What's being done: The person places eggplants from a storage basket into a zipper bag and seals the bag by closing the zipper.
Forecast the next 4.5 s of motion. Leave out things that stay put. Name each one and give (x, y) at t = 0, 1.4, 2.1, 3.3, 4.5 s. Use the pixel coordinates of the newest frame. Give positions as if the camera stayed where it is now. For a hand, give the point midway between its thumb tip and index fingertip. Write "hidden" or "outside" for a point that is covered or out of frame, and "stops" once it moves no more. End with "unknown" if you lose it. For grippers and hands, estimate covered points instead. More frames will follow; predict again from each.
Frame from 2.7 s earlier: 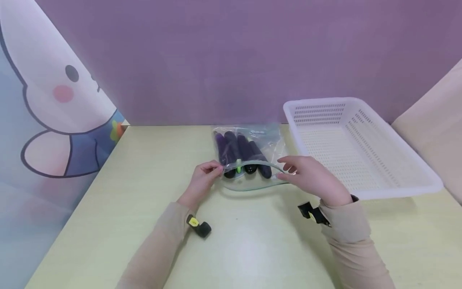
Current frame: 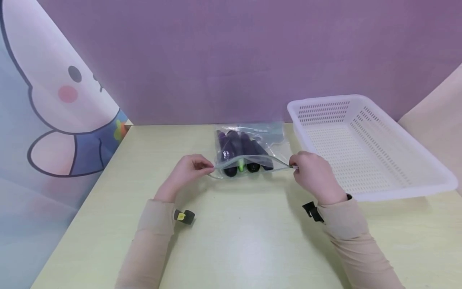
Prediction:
left hand: (212, 169) (207, 159) (249, 153) (279, 162) (277, 166)
right hand: (295, 168) (290, 158) (290, 159) (286, 163) (283, 166)

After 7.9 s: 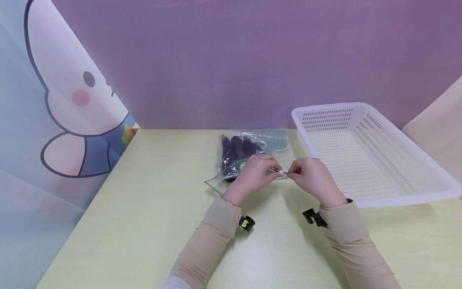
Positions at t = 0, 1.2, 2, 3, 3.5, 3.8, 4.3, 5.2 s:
left hand: (282, 173) (281, 175) (281, 174) (278, 174) (278, 174) (276, 174) (273, 175) (268, 174)

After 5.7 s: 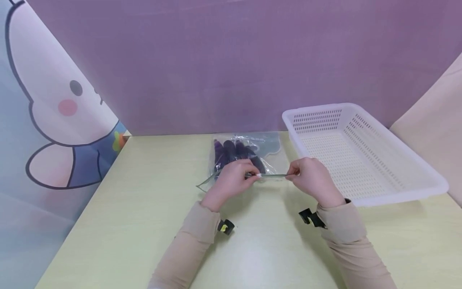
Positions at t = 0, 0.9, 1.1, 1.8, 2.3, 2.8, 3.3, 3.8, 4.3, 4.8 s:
left hand: (259, 177) (256, 178) (255, 179) (251, 179) (248, 179) (246, 180) (245, 181) (243, 182) stops

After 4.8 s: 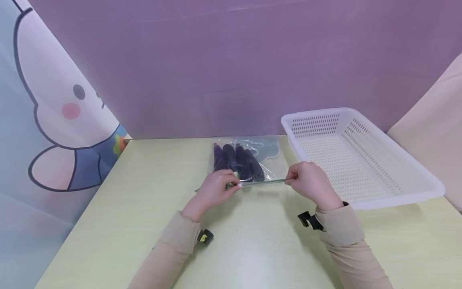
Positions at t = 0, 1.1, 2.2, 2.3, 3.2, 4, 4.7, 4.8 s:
left hand: (240, 187) (237, 186) (233, 186) (233, 186) (229, 185) (225, 186) stops

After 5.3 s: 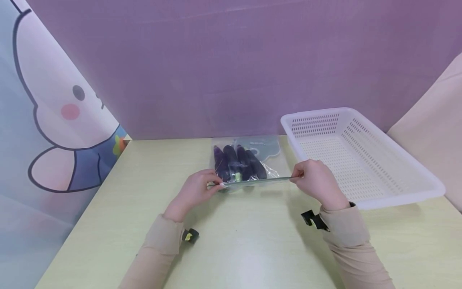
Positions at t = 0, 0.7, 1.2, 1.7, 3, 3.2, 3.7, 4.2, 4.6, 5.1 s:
left hand: (222, 186) (219, 186) (218, 186) (216, 188) (213, 187) (213, 187) (214, 187) (215, 187) (213, 187) (211, 186)
right hand: (292, 181) (293, 181) (293, 181) (293, 181) (291, 178) (287, 179) (283, 184) stops

